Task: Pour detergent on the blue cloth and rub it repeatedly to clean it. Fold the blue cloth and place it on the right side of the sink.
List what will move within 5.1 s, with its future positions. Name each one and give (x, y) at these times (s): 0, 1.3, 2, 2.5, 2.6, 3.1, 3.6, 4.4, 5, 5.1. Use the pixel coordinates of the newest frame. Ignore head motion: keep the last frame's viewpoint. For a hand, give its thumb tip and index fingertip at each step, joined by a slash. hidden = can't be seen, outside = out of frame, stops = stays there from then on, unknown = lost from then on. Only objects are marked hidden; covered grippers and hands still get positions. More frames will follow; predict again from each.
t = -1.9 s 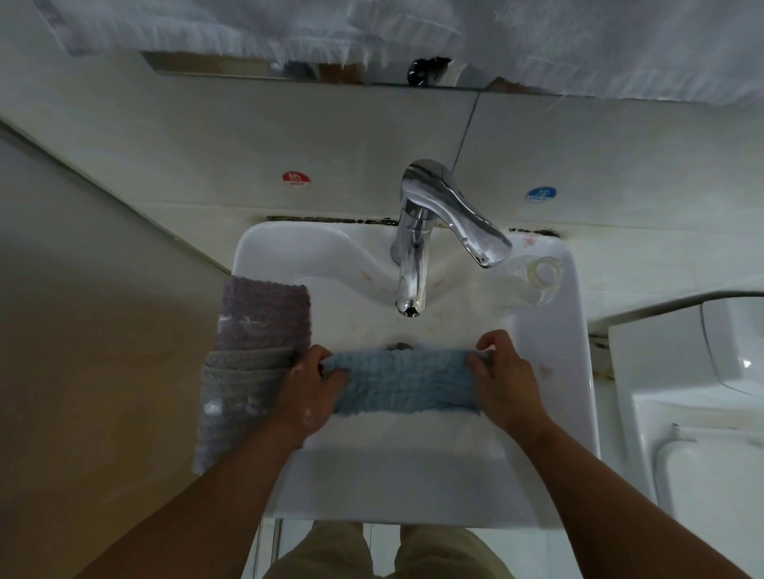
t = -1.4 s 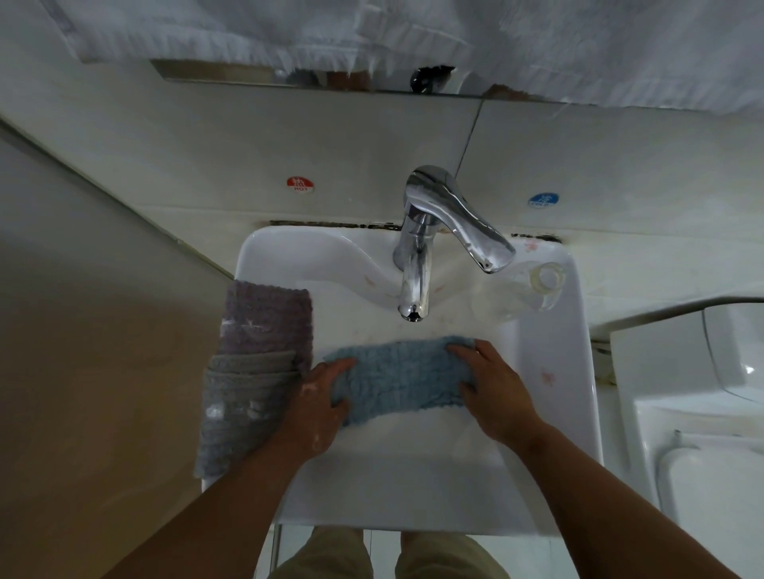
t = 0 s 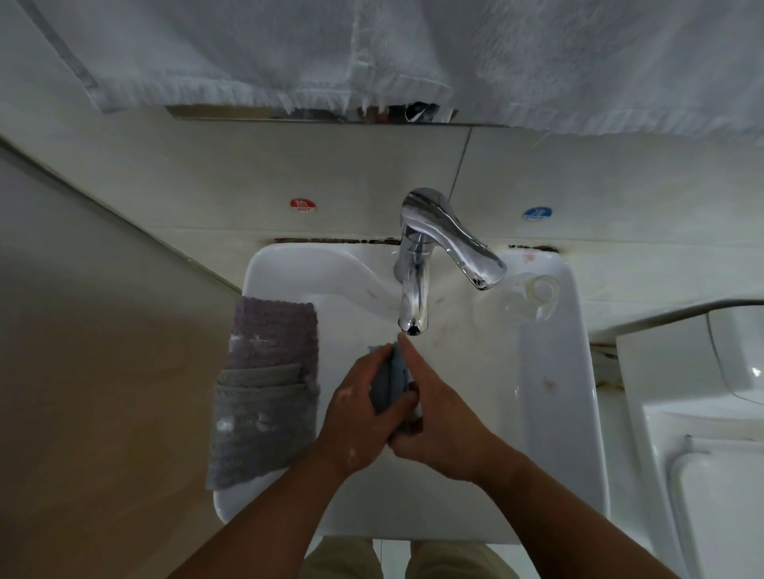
blue cloth: (392, 382) (527, 421) (577, 392) stops
gray cloth: (263, 432) (263, 432) (263, 432) (263, 432) (263, 432) (263, 432) (248, 432) (250, 440) (401, 413) (406, 395)
left hand: (412, 388)/(391, 346) (492, 369)/(488, 373) (549, 352)/(544, 352) (540, 353)/(513, 369) (522, 354)/(497, 370) (268, 385)/(272, 396) (206, 400)/(218, 380) (176, 410)/(183, 411) (340, 375)/(344, 377) (344, 362)/(347, 355)
right hand: (380, 433)/(395, 341) (561, 390)/(556, 405) (594, 358)/(577, 377) (597, 361)/(603, 387) (616, 364)/(622, 386) (392, 421)/(399, 427) (279, 400)/(277, 386) (324, 419)/(332, 431) (459, 395)/(455, 371) (461, 393)/(455, 348)

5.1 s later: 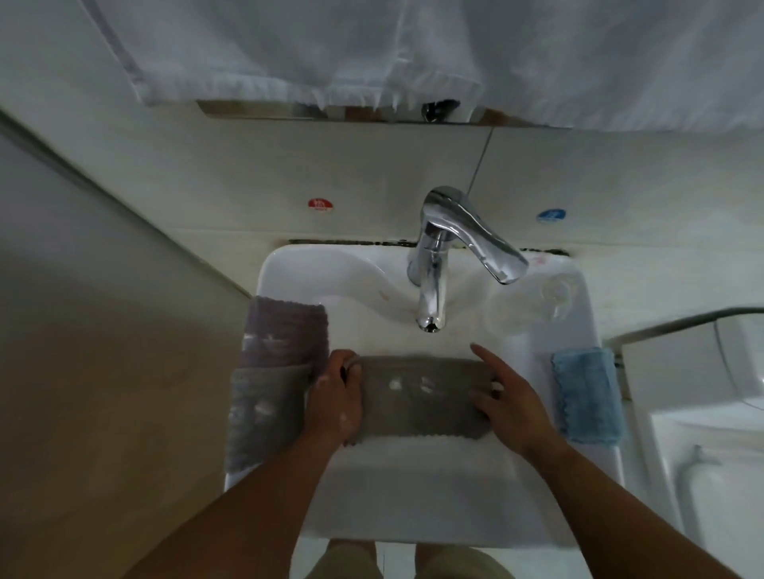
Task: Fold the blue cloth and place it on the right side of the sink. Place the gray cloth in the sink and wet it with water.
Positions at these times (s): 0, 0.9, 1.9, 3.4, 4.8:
gray cloth: (418, 396) (425, 386) (419, 386) (398, 391) (429, 411)
left hand: (355, 363)/(358, 357) (367, 399)/(363, 349) (366, 402)/(359, 350) (344, 417)/(335, 364) (376, 432)/(362, 372)
right hand: (473, 395)/(467, 350) (491, 328)/(499, 295) (454, 395)/(455, 364) (428, 412)/(444, 352) (473, 350)/(517, 264)

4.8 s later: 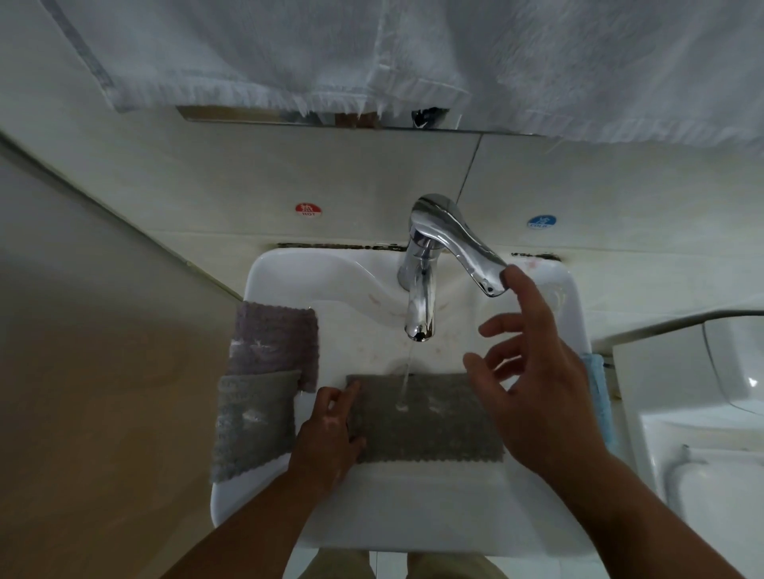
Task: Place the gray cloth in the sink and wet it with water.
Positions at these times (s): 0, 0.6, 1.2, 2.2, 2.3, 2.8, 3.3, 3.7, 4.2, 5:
gray cloth: (420, 417) (424, 416) (413, 405) (395, 394) stops
clear plastic detergent bottle: (530, 306) (530, 306) (502, 320) (436, 411) (433, 416) (433, 419) (437, 418) (476, 384) (519, 315) (518, 314)
left hand: (367, 437)/(353, 377) (366, 438)/(354, 377) (357, 419)/(342, 365) (337, 404)/(331, 349) (338, 405)/(331, 349) (340, 404)/(332, 348) (340, 405)/(333, 349) (339, 404)/(332, 348) (339, 402)/(330, 348) (342, 386)/(339, 363)
right hand: (462, 359)/(505, 274) (488, 337)/(532, 313) (468, 338)/(504, 302) (448, 448)/(451, 397) (450, 453)/(449, 396) (452, 458)/(451, 399) (455, 457)/(452, 402) (460, 419)/(476, 364) (478, 333)/(521, 300) (442, 402)/(446, 369)

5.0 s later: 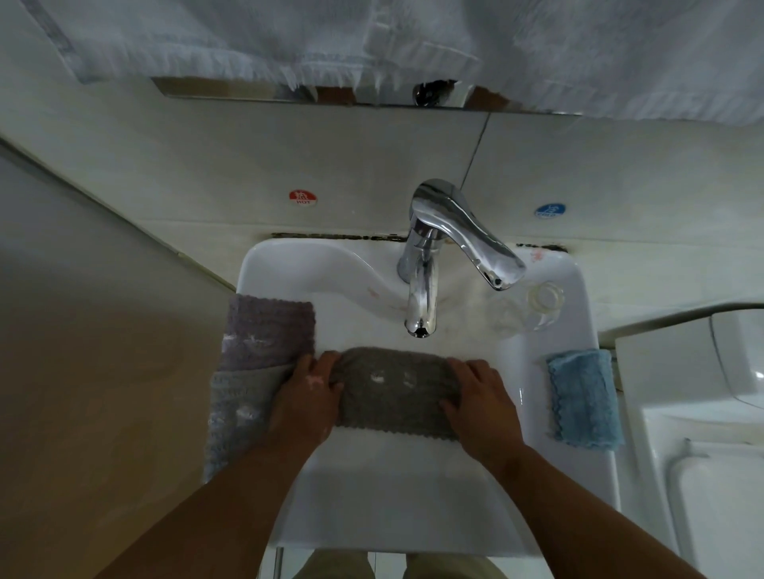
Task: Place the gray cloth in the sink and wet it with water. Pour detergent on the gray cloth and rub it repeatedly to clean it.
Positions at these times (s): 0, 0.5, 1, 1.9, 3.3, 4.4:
gray cloth: (399, 390) (406, 400) (404, 420) (416, 393) (405, 389) (445, 426)
left hand: (339, 381)/(336, 358) (356, 396)/(355, 388) (391, 380)/(402, 388) (399, 368)/(414, 374) (408, 370)/(403, 371) (418, 382)/(418, 385)
right hand: (443, 398)/(447, 363) (445, 399)/(446, 398) (401, 390)/(393, 394) (418, 358)/(417, 366) (401, 368)/(406, 380) (478, 338)/(468, 361)

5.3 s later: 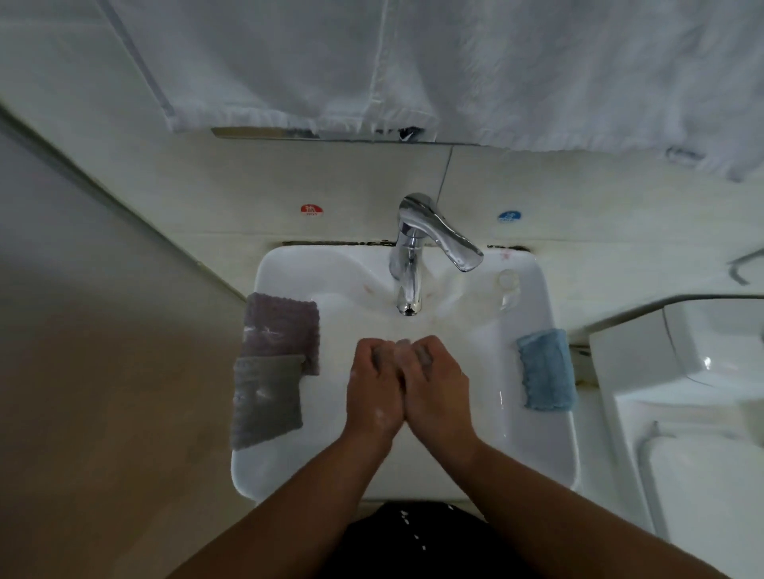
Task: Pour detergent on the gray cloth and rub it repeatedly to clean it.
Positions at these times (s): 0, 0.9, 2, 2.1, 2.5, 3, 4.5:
left hand: (397, 340)/(396, 348) (398, 354)/(403, 361) (402, 352)/(406, 357) (404, 355)/(407, 357) (402, 350)/(403, 353) (399, 346)/(394, 357) (388, 341)/(389, 347)
right hand: (401, 346)/(403, 363) (404, 336)/(407, 357) (411, 332)/(414, 355) (413, 334)/(415, 357) (410, 336)/(411, 357) (389, 343)/(394, 363) (388, 339)/(397, 366)

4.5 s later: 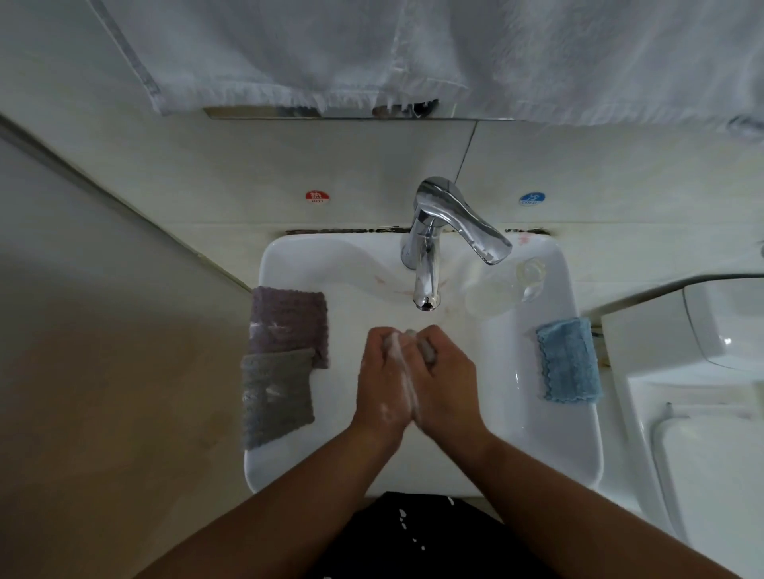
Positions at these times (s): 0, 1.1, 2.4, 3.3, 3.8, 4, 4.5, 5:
gray cloth: (412, 356) (416, 357) (409, 369) (416, 360) (429, 360) (412, 358) (438, 358) (410, 357)
left hand: (404, 337)/(406, 343) (410, 336)/(414, 343) (397, 337)/(400, 344) (410, 335)/(418, 351) (423, 339)/(432, 353) (400, 331)/(408, 334) (432, 341)/(441, 357) (403, 336)/(408, 343)
right hand: (404, 336)/(415, 364) (415, 328)/(423, 358) (420, 329)/(420, 352) (418, 328)/(423, 355) (436, 317)/(435, 346) (412, 339)/(410, 364) (444, 311)/(445, 344) (413, 337)/(415, 368)

